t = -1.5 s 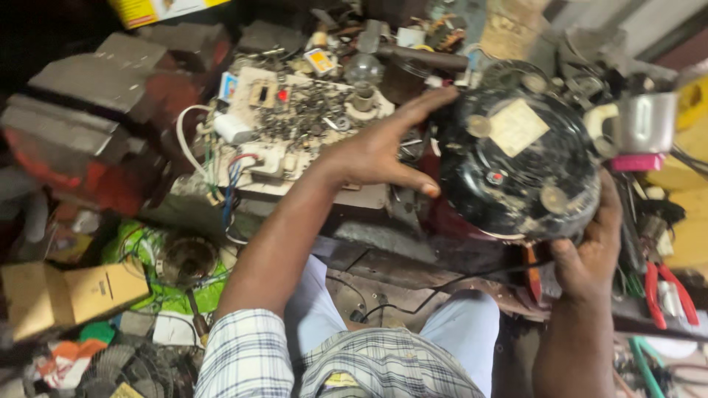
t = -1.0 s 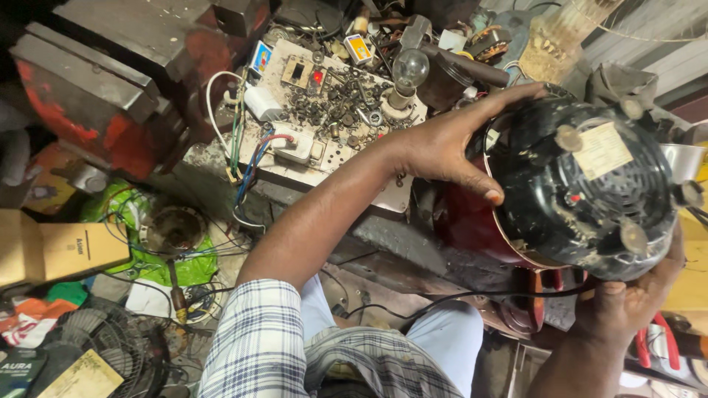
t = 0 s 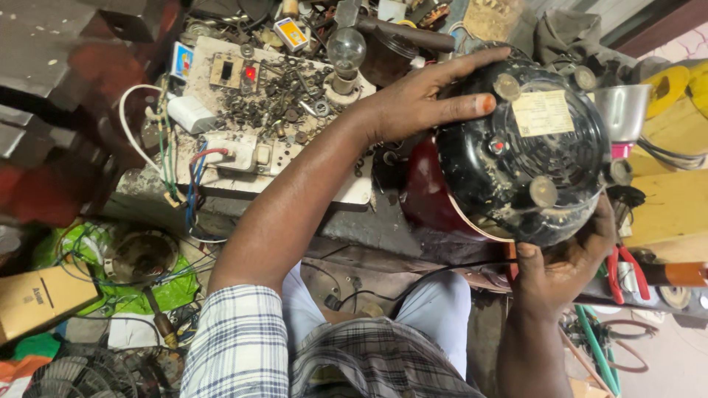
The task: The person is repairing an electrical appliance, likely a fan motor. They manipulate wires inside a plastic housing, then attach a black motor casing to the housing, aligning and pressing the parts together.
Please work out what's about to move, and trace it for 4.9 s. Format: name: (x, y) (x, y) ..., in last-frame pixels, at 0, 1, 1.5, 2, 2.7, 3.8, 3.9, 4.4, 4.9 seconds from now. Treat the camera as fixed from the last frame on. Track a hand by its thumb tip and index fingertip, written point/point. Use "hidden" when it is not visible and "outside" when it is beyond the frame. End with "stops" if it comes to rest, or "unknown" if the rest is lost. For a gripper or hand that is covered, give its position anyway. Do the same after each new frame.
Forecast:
black round vented base cover: (527, 153) (525, 137) (519, 144) (512, 150) (502, 158) (530, 117) (529, 107) (562, 131) (518, 145)
left hand: (484, 110)/(505, 50) (492, 73)/(510, 25) (483, 78)/(503, 40) (481, 90)/(501, 59) (509, 72)/(508, 58) (495, 55)/outside (488, 40)/outside (485, 40)/(478, 31) (484, 112)/(469, 58)
right hand: (525, 240)/(604, 199) (539, 253)/(603, 195) (511, 264)/(588, 212) (492, 263)/(575, 220) (451, 283)/(528, 242) (529, 249)/(610, 177) (532, 243)/(614, 168) (588, 239)/(675, 154) (545, 236)/(588, 168)

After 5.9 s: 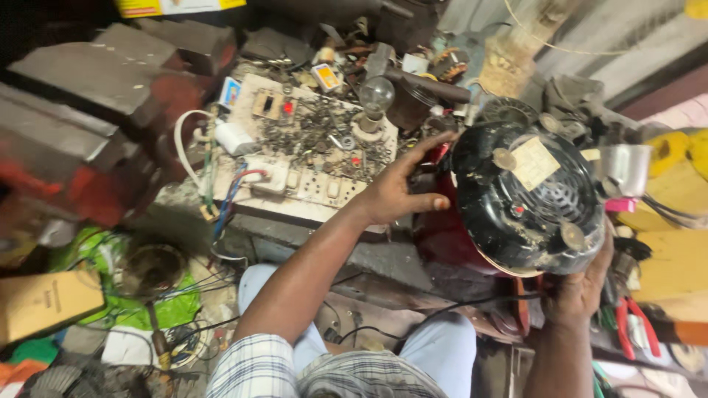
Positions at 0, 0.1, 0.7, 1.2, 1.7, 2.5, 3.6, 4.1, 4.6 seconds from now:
black round vented base cover: (528, 197) (527, 201) (500, 200) (483, 217) (499, 210) (540, 162) (463, 197) (491, 198) (509, 194)
maroon plastic motor housing with wiring: (451, 230) (451, 235) (464, 263) (446, 304) (519, 185) (522, 211) stops
left hand: (449, 209)/(451, 131) (445, 210)/(444, 137) (430, 209)/(426, 148) (406, 210)/(403, 171) (424, 150)/(417, 137) (465, 116)/(420, 121) (424, 146)/(383, 134) (461, 147)/(415, 138) (483, 147)/(426, 136)
right hand: (577, 269)/(600, 214) (575, 267)/(601, 216) (559, 280)/(581, 218) (546, 298)/(571, 241) (535, 311)/(562, 241) (639, 299)/(646, 194) (655, 285)/(654, 240) (646, 292)/(646, 252) (627, 287)/(629, 233)

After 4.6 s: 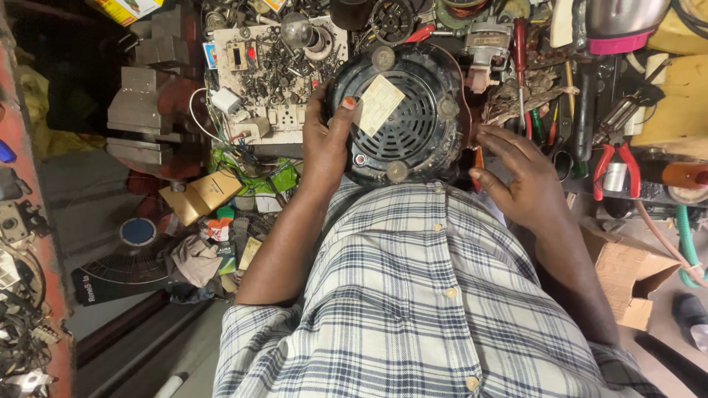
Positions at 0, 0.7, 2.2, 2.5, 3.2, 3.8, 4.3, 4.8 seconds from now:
black round vented base cover: (396, 115) (408, 115) (412, 110) (412, 111) (408, 113) (408, 111) (403, 114) (393, 119)
left hand: (348, 100)/(331, 81) (374, 108)/(338, 85) (388, 130)/(347, 78) (386, 133)/(342, 79) (384, 138)/(337, 84) (382, 130)/(339, 82) (373, 127)/(338, 83) (362, 127)/(331, 85)
right hand: (472, 176)/(482, 133) (457, 178)/(471, 119) (464, 170)/(477, 113) (463, 170)/(475, 115) (460, 172)/(470, 120) (477, 156)/(475, 116) (473, 154)/(473, 118) (445, 187)/(448, 167)

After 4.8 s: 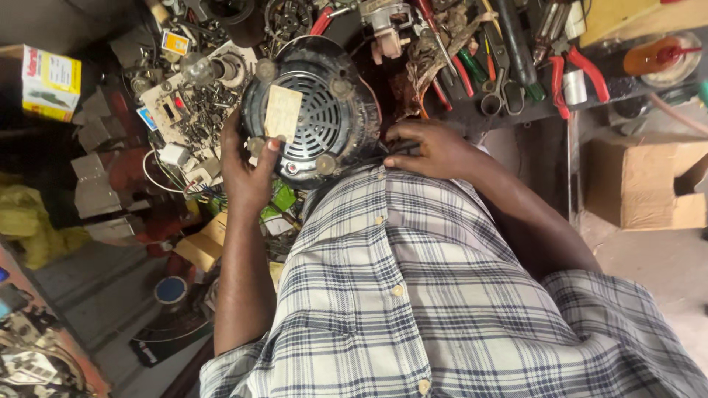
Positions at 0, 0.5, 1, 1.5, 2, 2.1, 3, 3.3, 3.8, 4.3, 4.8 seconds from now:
left hand: (277, 139)/(236, 109) (269, 140)/(231, 112) (269, 142)/(229, 113) (271, 146)/(232, 119) (271, 152)/(233, 125) (271, 152)/(231, 127) (273, 150)/(231, 123) (275, 147)/(230, 118) (273, 149)/(232, 120) (273, 152)/(231, 123) (272, 158)/(234, 127)
right hand: (389, 165)/(388, 143) (382, 165)/(381, 151) (392, 151)/(386, 124) (386, 148)/(382, 116) (383, 148)/(375, 107) (382, 149)/(373, 106) (381, 150)/(373, 109) (382, 150)/(374, 109) (383, 152)/(375, 112) (383, 151)/(376, 114) (393, 160)/(390, 119)

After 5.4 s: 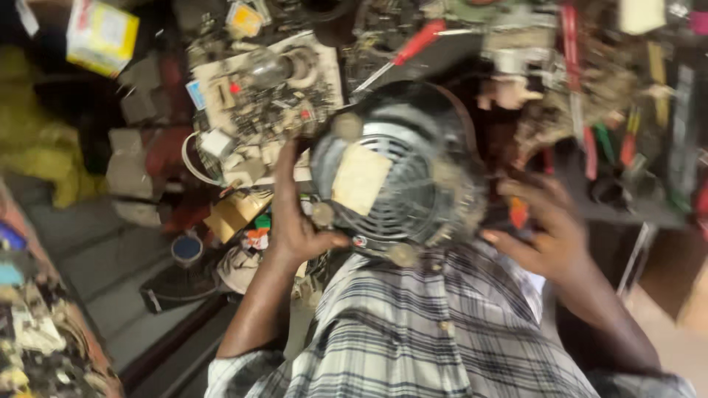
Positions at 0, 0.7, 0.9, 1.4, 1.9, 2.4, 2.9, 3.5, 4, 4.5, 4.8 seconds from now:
black round vented base cover: (396, 179) (399, 196) (397, 210) (386, 214) (360, 217) (332, 219) (320, 218) (325, 212) (337, 208) (341, 202) (341, 211)
left hand: (348, 243)/(291, 145) (373, 243)/(335, 199) (371, 245)/(331, 196) (355, 214)/(323, 202) (321, 242)/(294, 210) (307, 232)/(275, 196) (300, 235)/(274, 191) (288, 217)/(270, 189) (309, 206)/(281, 189) (315, 201)/(283, 180) (328, 214)/(289, 189)
right hand: (487, 235)/(505, 196) (465, 231)/(487, 179) (463, 250)/(489, 196) (460, 272)/(479, 205) (447, 258)/(465, 220) (418, 237)/(389, 225) (408, 204)/(400, 191) (367, 223)/(360, 216) (352, 221)/(350, 220) (352, 220)/(343, 223) (352, 222)/(336, 226)

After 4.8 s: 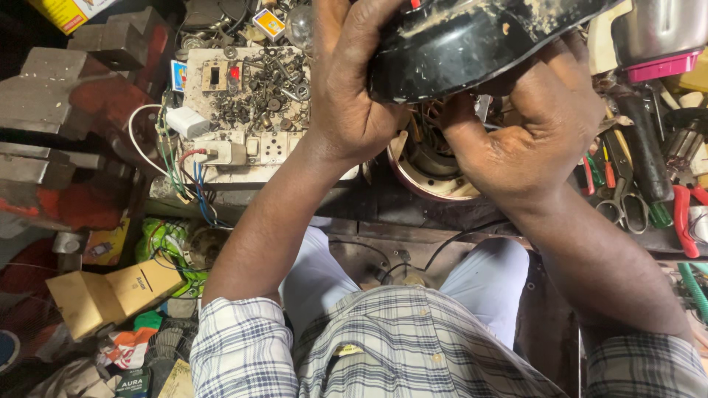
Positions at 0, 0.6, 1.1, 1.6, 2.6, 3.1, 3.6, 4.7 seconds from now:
black round vented base cover: (476, 40) (486, 53) (434, 6) outside (450, 1) (502, 20) (511, 42) (521, 46)
left hand: (430, 75)/outside (440, 89)/(415, 6) (381, 54)/outside (378, 57)/outside (399, 68)/outside (436, 84)/(414, 4) (460, 96)/(430, 21) (469, 100)/(444, 15)
right hand: (462, 93)/(469, 57) (462, 99)/(468, 70) (630, 91)/(643, 67) (601, 115)/(591, 92) (561, 119)/(548, 93) (490, 191)/(489, 167) (462, 139)/(475, 131) (470, 134)/(477, 121)

